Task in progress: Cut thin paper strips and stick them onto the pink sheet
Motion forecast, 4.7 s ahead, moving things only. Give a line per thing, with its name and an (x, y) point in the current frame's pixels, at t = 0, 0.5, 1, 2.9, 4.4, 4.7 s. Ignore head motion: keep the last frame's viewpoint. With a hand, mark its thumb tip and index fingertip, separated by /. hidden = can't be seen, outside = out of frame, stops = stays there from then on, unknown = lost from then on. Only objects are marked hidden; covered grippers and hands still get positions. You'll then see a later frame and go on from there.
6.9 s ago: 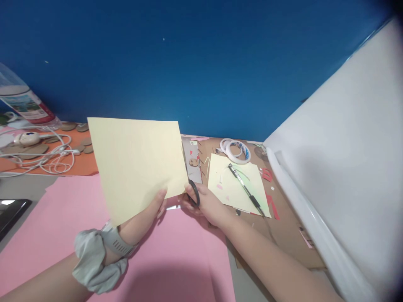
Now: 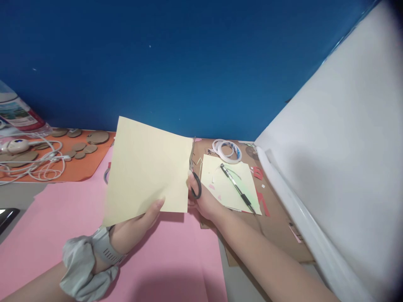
large pale yellow paper sheet: (150, 172) (148, 173) (149, 173) hidden (139, 170) (141, 166)

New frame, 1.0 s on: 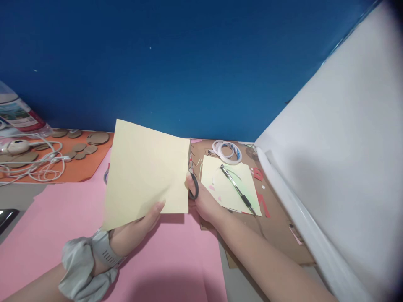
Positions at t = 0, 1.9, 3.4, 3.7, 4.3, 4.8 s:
large pale yellow paper sheet: (149, 174) hidden (139, 171) (141, 167) (225, 142) (224, 156)
black-handled scissors: hidden (190, 169) (193, 169) (191, 171) (264, 142) (181, 161)

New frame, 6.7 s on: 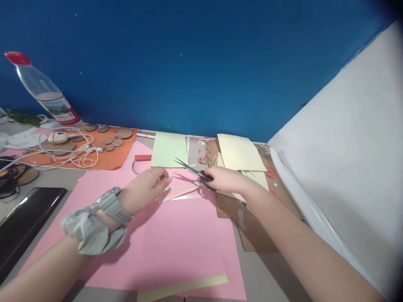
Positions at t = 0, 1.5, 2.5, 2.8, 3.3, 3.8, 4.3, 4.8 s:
black-handled scissors: (198, 174) (194, 178) (196, 178) (195, 178) (195, 177) (226, 164) (234, 175) (231, 172)
left hand: (172, 177)/(167, 183) (161, 183)/(154, 189) (162, 185)/(155, 187) (159, 179)/(155, 187) (162, 188)/(155, 186) stops
right hand: (205, 182)/(211, 185) (201, 186)/(208, 189) (202, 186)/(209, 190) (203, 186)/(208, 190) (202, 186)/(208, 189) (230, 175)/(236, 180) (244, 175)/(245, 176) (234, 172)/(233, 174)

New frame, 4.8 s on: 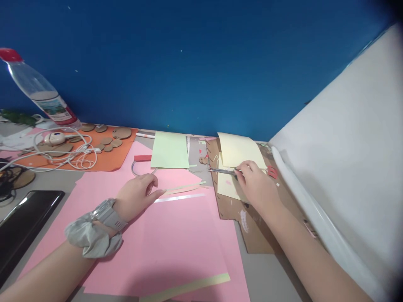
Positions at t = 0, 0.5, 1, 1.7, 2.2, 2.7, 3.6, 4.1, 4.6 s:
left hand: (163, 189)/(155, 188) (163, 189)/(155, 189) (163, 190)/(155, 188) (163, 189)/(155, 188) (163, 189)/(155, 188) (165, 193)/(161, 187) (164, 191)/(160, 188) (164, 190)/(159, 190) (161, 218)/(155, 199)
right hand: (236, 172)/(235, 174) (201, 184)/(202, 188) (205, 183)/(206, 186) (206, 180)/(207, 186) (206, 181)/(206, 184) (199, 185)/(197, 185) (200, 184)/(199, 185) (200, 186)/(200, 187) (192, 208)/(196, 199)

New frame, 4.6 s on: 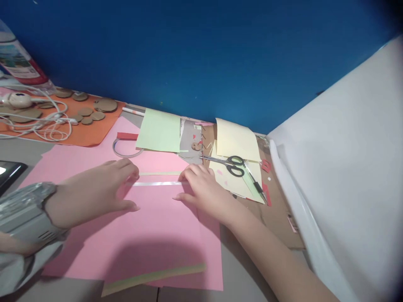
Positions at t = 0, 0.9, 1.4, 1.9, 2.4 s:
pink sheet with yellow border strip: (157, 224) (211, 228) (209, 229) (209, 230) (212, 225)
left hand: (139, 200)/(136, 180) (191, 194)/(187, 199) (182, 203)/(184, 208) (184, 197)/(181, 206) (187, 191)/(179, 205)
right hand: (175, 193)/(181, 184) (193, 186)/(199, 196) (187, 198)/(196, 203) (187, 195)/(191, 199) (203, 179)/(208, 189)

